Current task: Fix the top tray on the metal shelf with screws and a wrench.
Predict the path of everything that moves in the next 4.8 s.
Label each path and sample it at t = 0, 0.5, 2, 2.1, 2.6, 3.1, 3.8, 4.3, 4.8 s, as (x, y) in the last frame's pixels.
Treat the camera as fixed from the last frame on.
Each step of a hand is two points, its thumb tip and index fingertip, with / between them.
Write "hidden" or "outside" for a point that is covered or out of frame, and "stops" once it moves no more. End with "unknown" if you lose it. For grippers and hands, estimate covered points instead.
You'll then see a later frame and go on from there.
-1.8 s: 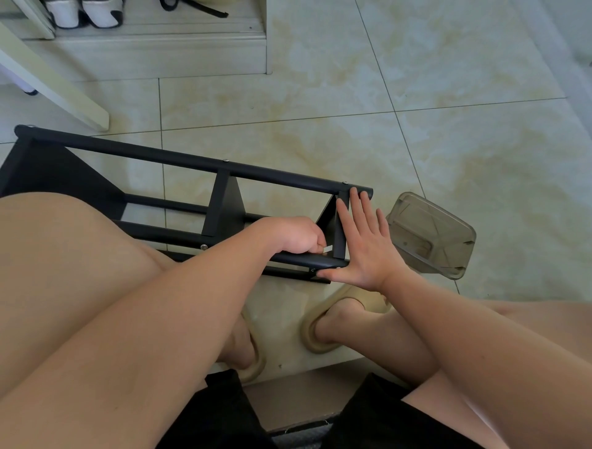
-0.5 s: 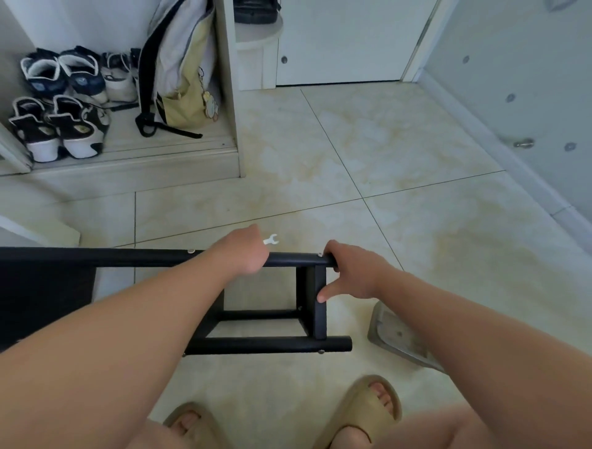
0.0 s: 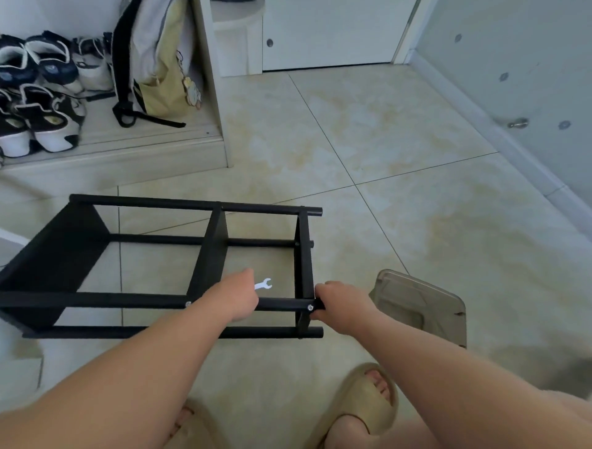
black metal shelf: (199, 264) (202, 276) (216, 259) (216, 259) (211, 258) stops
small silver wrench: (259, 285) (265, 306) (292, 305) (292, 307) (292, 297) (292, 293) (292, 297) (291, 300) (291, 304)
left hand: (245, 289)/(247, 292) (251, 307)/(252, 311) (284, 308)/(287, 305) (284, 309)/(288, 305) (287, 296)/(287, 294) (293, 293)/(292, 293) (291, 294)/(291, 296) (288, 298)/(288, 301) (287, 305)/(287, 307)
right hand: (311, 310)/(320, 300) (310, 331)/(321, 318) (295, 328)/(295, 267) (295, 328)/(295, 267) (288, 326)/(288, 267) stops

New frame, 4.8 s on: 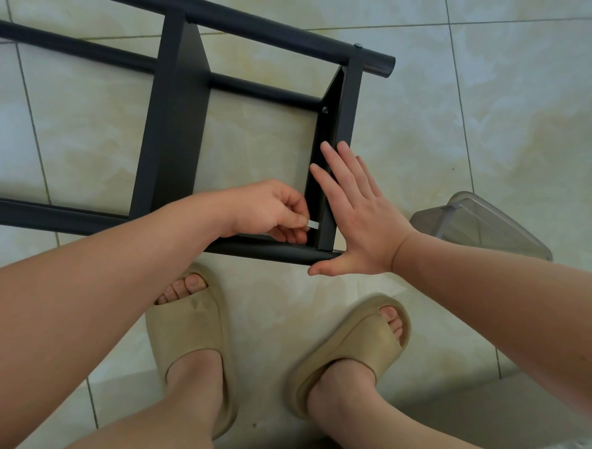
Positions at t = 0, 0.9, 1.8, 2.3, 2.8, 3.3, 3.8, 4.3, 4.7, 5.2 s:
left hand: (304, 222)/(304, 228) (295, 224)/(301, 220) (316, 209)/(316, 210) (318, 211)/(316, 213) (315, 209)/(314, 215) (311, 212)/(313, 219) (302, 222)/(304, 229) (302, 235)/(300, 242) (301, 233)/(309, 231) (312, 217)/(312, 219)

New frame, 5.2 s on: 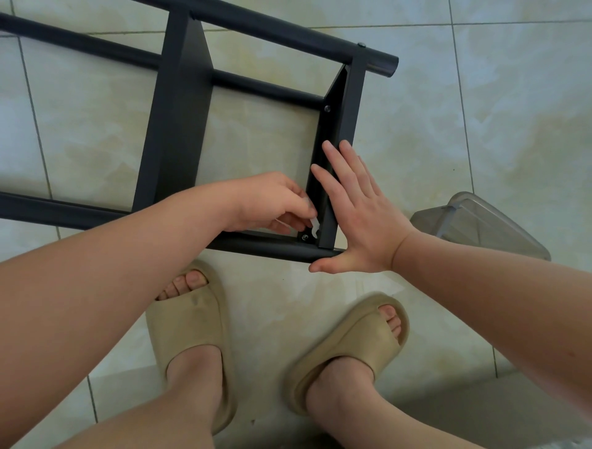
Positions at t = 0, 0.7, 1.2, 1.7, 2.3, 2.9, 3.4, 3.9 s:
small silver wrench: (314, 224) (315, 211) (316, 213) (315, 215) (313, 220) (312, 231) (305, 226) (315, 224)
left hand: (313, 215)/(313, 217) (317, 207)/(316, 208) (318, 213)/(318, 214) (313, 213)/(315, 217) (307, 219)/(309, 223) (304, 238)/(302, 241) (299, 228)/(304, 224) (314, 217)/(315, 217)

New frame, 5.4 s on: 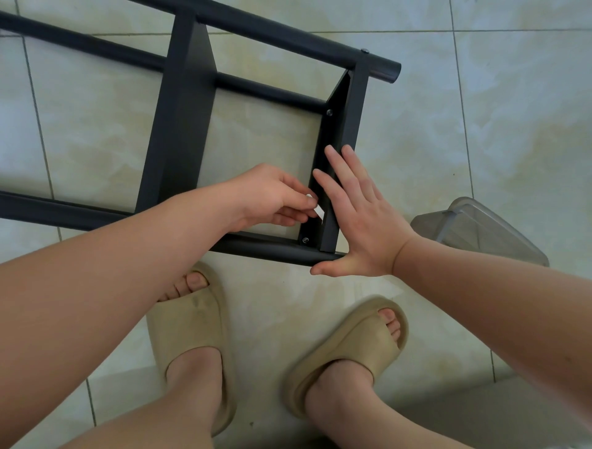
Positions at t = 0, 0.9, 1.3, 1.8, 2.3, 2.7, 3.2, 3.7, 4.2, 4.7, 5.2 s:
small silver wrench: (317, 209) (315, 219) (313, 223) (310, 229) (310, 237) (304, 226) (317, 210) (317, 211) (317, 214) (316, 218) (314, 222)
left hand: (315, 202)/(316, 201) (313, 211)/(316, 217) (305, 217)/(307, 225) (298, 231)/(301, 235) (302, 240)/(299, 245) (295, 222)/(301, 224) (318, 207)/(315, 207) (320, 210)/(318, 210) (321, 210)/(318, 212) (315, 210)/(315, 218) (309, 214)/(310, 223)

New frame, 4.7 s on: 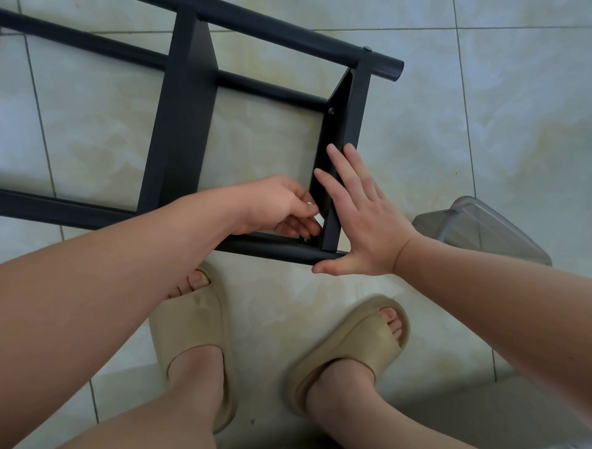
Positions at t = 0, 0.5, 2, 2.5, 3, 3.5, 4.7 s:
black metal shelf: (179, 111) (178, 111) (151, 117) (147, 126) (145, 149) (107, 166) (18, 335)
small silver wrench: (317, 217) (316, 220) (282, 198) (317, 3) (323, 36) (363, 116) (296, 388)
left hand: (317, 208)/(317, 217) (310, 213)/(312, 222) (269, 197)/(266, 210) (285, 8)/(288, 12) (288, 44)/(294, 36) (316, 114)/(314, 119) (247, 393)/(257, 378)
right hand: (305, 260)/(322, 168) (305, 259)/(322, 168) (308, 262)/(320, 169) (339, 125)/(354, 33) (325, 161)/(350, 54) (362, 271)/(421, 185) outside/(397, 359)

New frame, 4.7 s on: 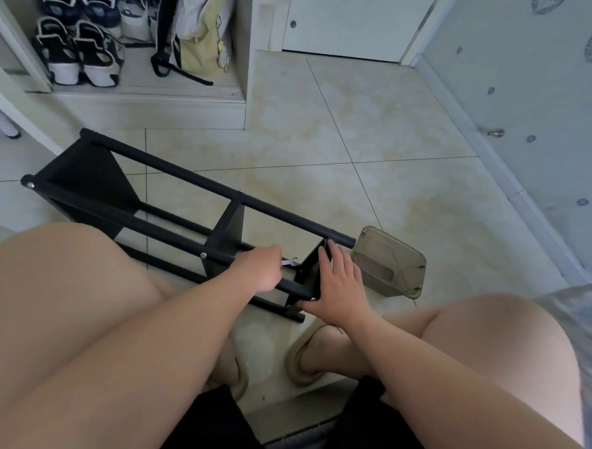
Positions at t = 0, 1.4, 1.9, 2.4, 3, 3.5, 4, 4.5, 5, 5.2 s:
black metal shelf: (204, 231) (217, 225) stops
small silver wrench: (289, 263) (310, 273) (311, 269) (315, 262) (313, 261) (310, 267) (310, 269) (308, 271) (306, 277) (305, 279)
left hand: (270, 263)/(273, 264) (310, 264)/(309, 268) (312, 264)/(312, 265) (316, 257)/(314, 258) (314, 257)/(313, 257) (309, 261)/(309, 264) (309, 261)/(311, 266) (303, 264)/(307, 269) (298, 273)/(300, 280) (295, 276)/(299, 281)

